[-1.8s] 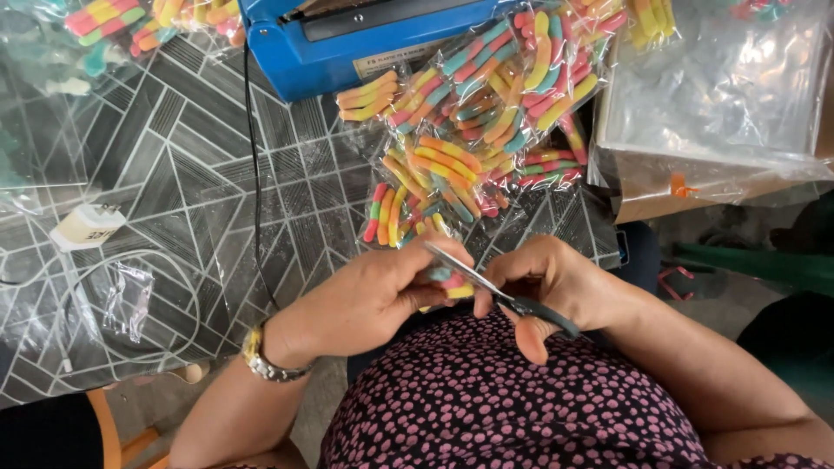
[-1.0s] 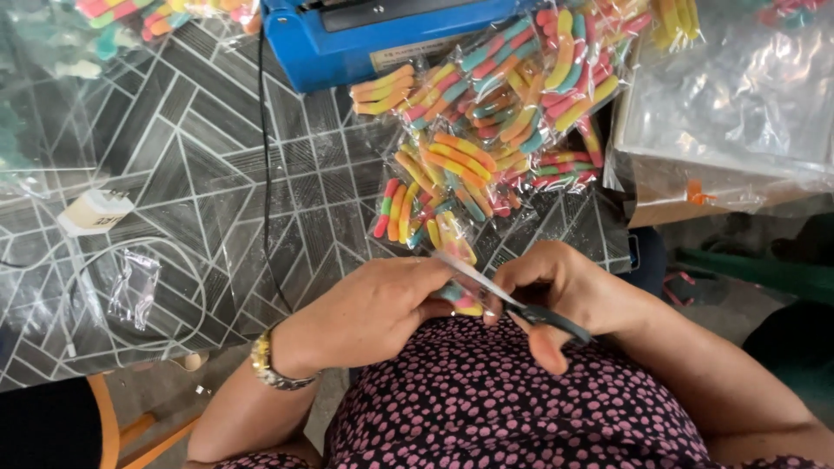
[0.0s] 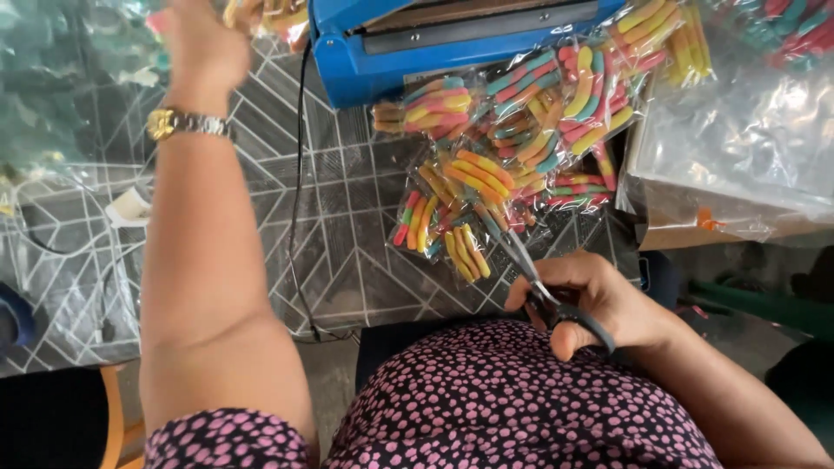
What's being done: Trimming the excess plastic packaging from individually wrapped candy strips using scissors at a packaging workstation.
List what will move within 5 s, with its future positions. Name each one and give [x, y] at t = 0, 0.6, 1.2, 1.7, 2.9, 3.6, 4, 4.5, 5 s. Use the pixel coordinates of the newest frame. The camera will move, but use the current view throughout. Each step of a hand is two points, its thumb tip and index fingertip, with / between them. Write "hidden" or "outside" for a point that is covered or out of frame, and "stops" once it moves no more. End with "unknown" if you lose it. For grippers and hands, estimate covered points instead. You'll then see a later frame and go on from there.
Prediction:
black-handled scissors: [545, 293] [521, 304] [539, 293] [538, 288] [534, 308] [565, 288] [543, 291] [526, 299] [531, 300]
packet of orange, yellow and blue gummy worms: [248, 13] [251, 114] [444, 251] [457, 249] [477, 273] [492, 73] [493, 83] stops
packet of yellow and pink gummy worms: hidden hidden hidden hidden hidden hidden hidden [227, 76] [422, 257]
left hand: [227, 39]/[228, 17] [255, 88]/[272, 89] [458, 250]/[479, 213] [464, 260]/[484, 205] [477, 299]/[500, 283] [465, 125]/[500, 85] unknown
right hand: [562, 345]/[509, 310] [538, 355]/[486, 318] [554, 332]/[489, 294] [560, 333]/[508, 300] [565, 356]/[511, 325] [591, 345]/[539, 301] [569, 362]/[522, 308] [549, 351]/[492, 310] [570, 357]/[492, 316]

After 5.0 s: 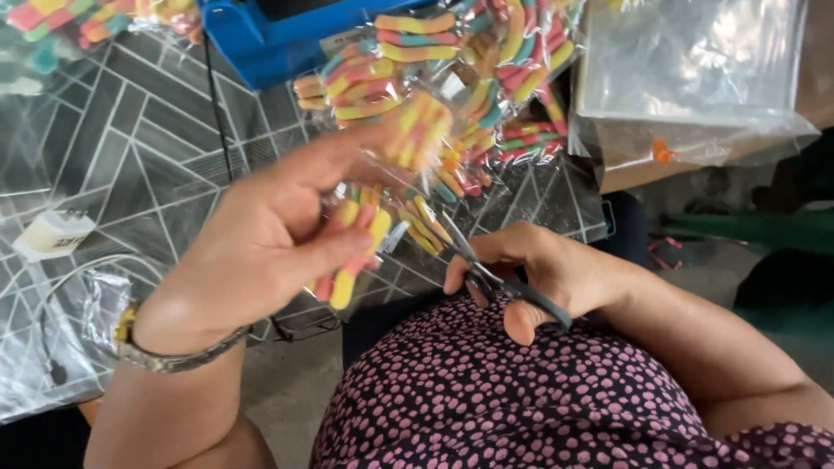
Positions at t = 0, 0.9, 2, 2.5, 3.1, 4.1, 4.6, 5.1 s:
black-handled scissors: [485, 271] [500, 270] [489, 272] [488, 278] [601, 282] [524, 298] [481, 284] [525, 248]
packet of yellow and pink gummy worms: [354, 245] [397, 272] [406, 278] [417, 276] [581, 30] [571, 44] stops
packet of multicolored gummy worms: hidden hidden hidden hidden hidden [195, 2] [164, 114] [427, 226]
left hand: [369, 240]/[398, 124] [424, 268]/[466, 171] [440, 284]/[475, 206] [444, 291]/[484, 220] [556, 77]/[620, 4] [201, 30]/[183, 18] [165, 150]/[108, 67] [427, 258]/[424, 191]
right hand: [527, 328]/[452, 292] [504, 326]/[469, 279] [508, 331]/[471, 293] [504, 336]/[468, 299] [650, 352]/[560, 306] [555, 357]/[500, 317] [517, 334]/[446, 300] [565, 298]/[476, 265]

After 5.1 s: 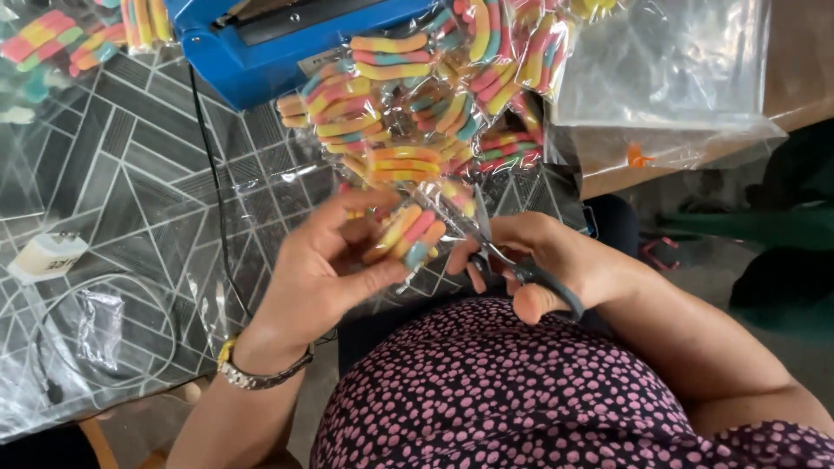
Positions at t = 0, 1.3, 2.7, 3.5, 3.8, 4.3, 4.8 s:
black-handled scissors: [498, 255] [479, 281] [503, 240] [515, 235] [506, 236] [493, 261] [475, 279]
packet of multicolored gummy worms: [408, 236] [420, 268] [372, 143] stops
packet of yellow and pink gummy worms: hidden hidden [108, 21] [148, 37] [91, 120] [395, 246] [402, 252]
left hand: [406, 268]/[400, 203] [428, 270]/[440, 246] [153, 81]/[180, 92] [168, 47]/[133, 18] [72, 89]/[77, 78] [401, 248]/[421, 207] [411, 253]/[425, 196]
right hand: [532, 304]/[455, 273] [499, 339]/[466, 303] [487, 282]/[466, 228] [499, 273]/[479, 218] [491, 278]/[469, 224] [541, 299]/[448, 287] [495, 340]/[441, 285]

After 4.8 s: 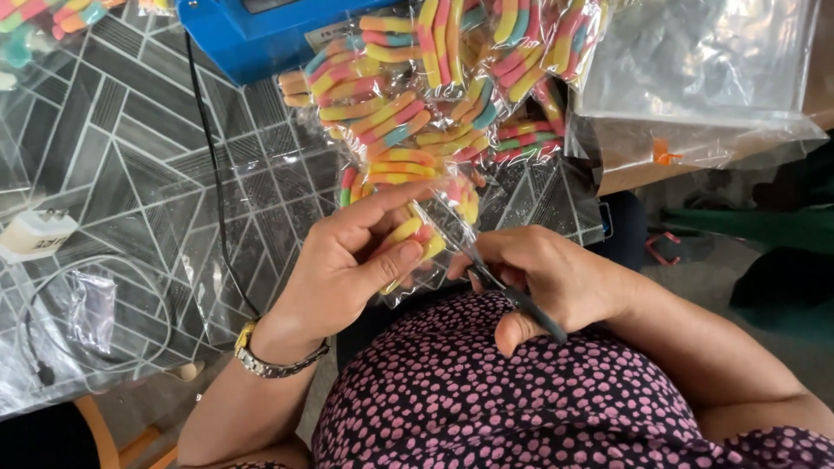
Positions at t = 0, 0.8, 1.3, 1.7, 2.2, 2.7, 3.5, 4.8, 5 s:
black-handled scissors: [489, 276] [490, 273] [494, 283] [494, 285] [504, 255] [494, 240] [477, 270] [496, 285] [494, 285]
packet of yellow and pink gummy worms: [412, 245] [416, 255] [422, 255] [443, 253] [284, 103] [275, 156] stops
packet of orange and yellow gummy worms: outside outside outside outside outside outside [374, 207] [419, 255] [427, 260]
left hand: [422, 247]/[440, 186] [431, 259]/[444, 186] [432, 268]/[440, 246] [438, 283]/[452, 266] [293, 101]/[266, 36] outside [364, 222]/[379, 188] [406, 264]/[438, 241] [425, 266]/[441, 252]
right hand: [510, 344]/[450, 279] [514, 331]/[466, 289] [511, 341]/[471, 303] [520, 339]/[475, 306] [508, 313]/[476, 262] [494, 292]/[467, 244] [533, 322]/[423, 294] [528, 335]/[473, 303] [517, 343]/[471, 303]

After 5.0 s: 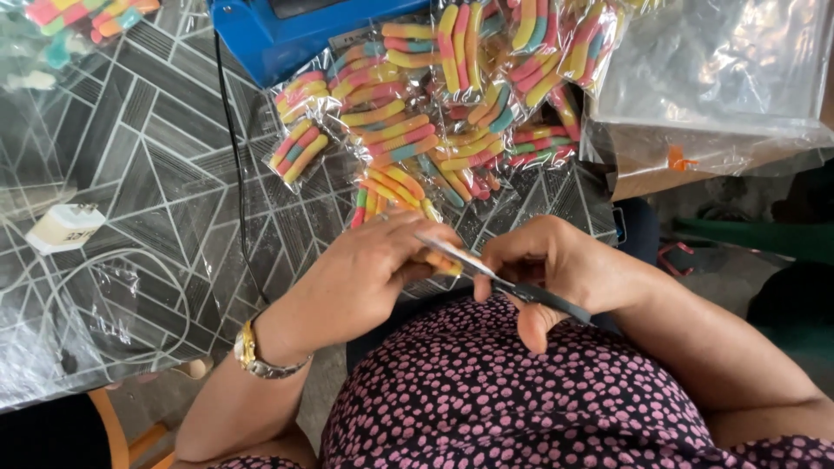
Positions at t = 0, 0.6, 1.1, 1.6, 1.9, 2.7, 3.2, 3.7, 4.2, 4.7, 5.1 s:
black-handled scissors: [506, 284] [526, 271] [512, 263] [511, 282] [503, 284] [518, 283] [518, 278] [507, 276] [507, 297] [499, 301] [527, 275]
packet of orange and yellow gummy worms: [440, 258] [398, 224] [263, 123] stops
packet of pink, green and yellow gummy worms: [63, 10] [63, 10] [121, 26] [164, 38] [213, 135] [420, 288] [416, 279] [426, 286] [439, 282] [446, 294] [368, 179]
left hand: [438, 264]/[454, 251] [365, 226]/[420, 225] outside/[123, 13] [171, 73]/[150, 57] [213, 120]/[220, 94] [441, 273]/[470, 222] [434, 266]/[457, 204] [446, 278]/[463, 216] [442, 297]/[477, 230] [445, 302]/[472, 301] [378, 173]/[395, 164]
right hand: [529, 340]/[483, 302] [551, 326]/[492, 293] [535, 327]/[488, 287] [527, 337]/[484, 299] [525, 341]/[471, 302] [538, 343]/[491, 303] [527, 337]/[498, 298] [519, 335]/[488, 298] [532, 360]/[488, 319] [528, 367]/[482, 325] [548, 345]/[495, 292]

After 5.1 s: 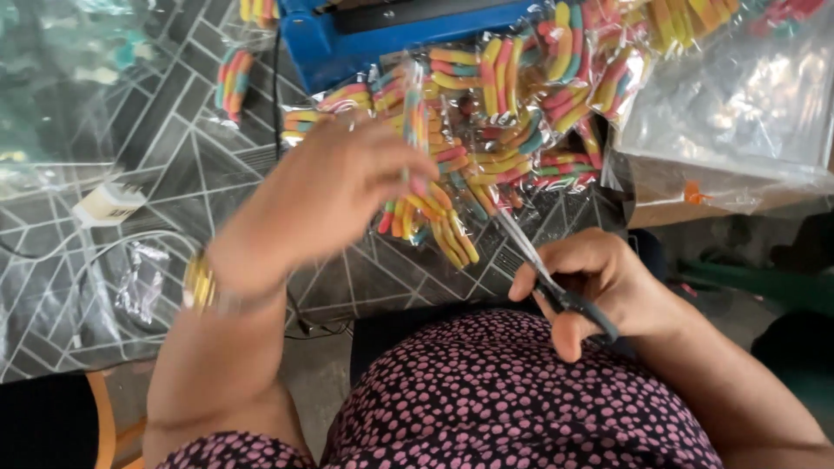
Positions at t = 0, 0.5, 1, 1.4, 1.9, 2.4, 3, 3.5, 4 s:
black-handled scissors: [550, 284] [532, 302] [524, 301] [512, 286] [525, 277] [523, 281] [517, 285] [534, 274] [559, 234]
packet of pink, green and yellow gummy worms: [407, 182] [328, 181] stops
packet of red, blue and orange gummy worms: [233, 82] [230, 65] [202, 75] [407, 213] [438, 236] [444, 253] [455, 260] [406, 265] [313, 130]
left hand: [418, 177]/[434, 171] [250, 68]/[221, 44] [219, 63]/[216, 33] [411, 220]/[439, 143] [445, 252]/[472, 176] [457, 270]/[497, 203] [464, 277]/[456, 274] [405, 281]/[426, 260] outside
right hand: [569, 350]/[517, 299] [544, 366]/[500, 312] [542, 363]/[488, 309] [534, 343]/[476, 300] [542, 323]/[491, 293] [551, 330]/[492, 300] [545, 331]/[490, 305] [572, 330]/[500, 294] [539, 264]/[527, 215]

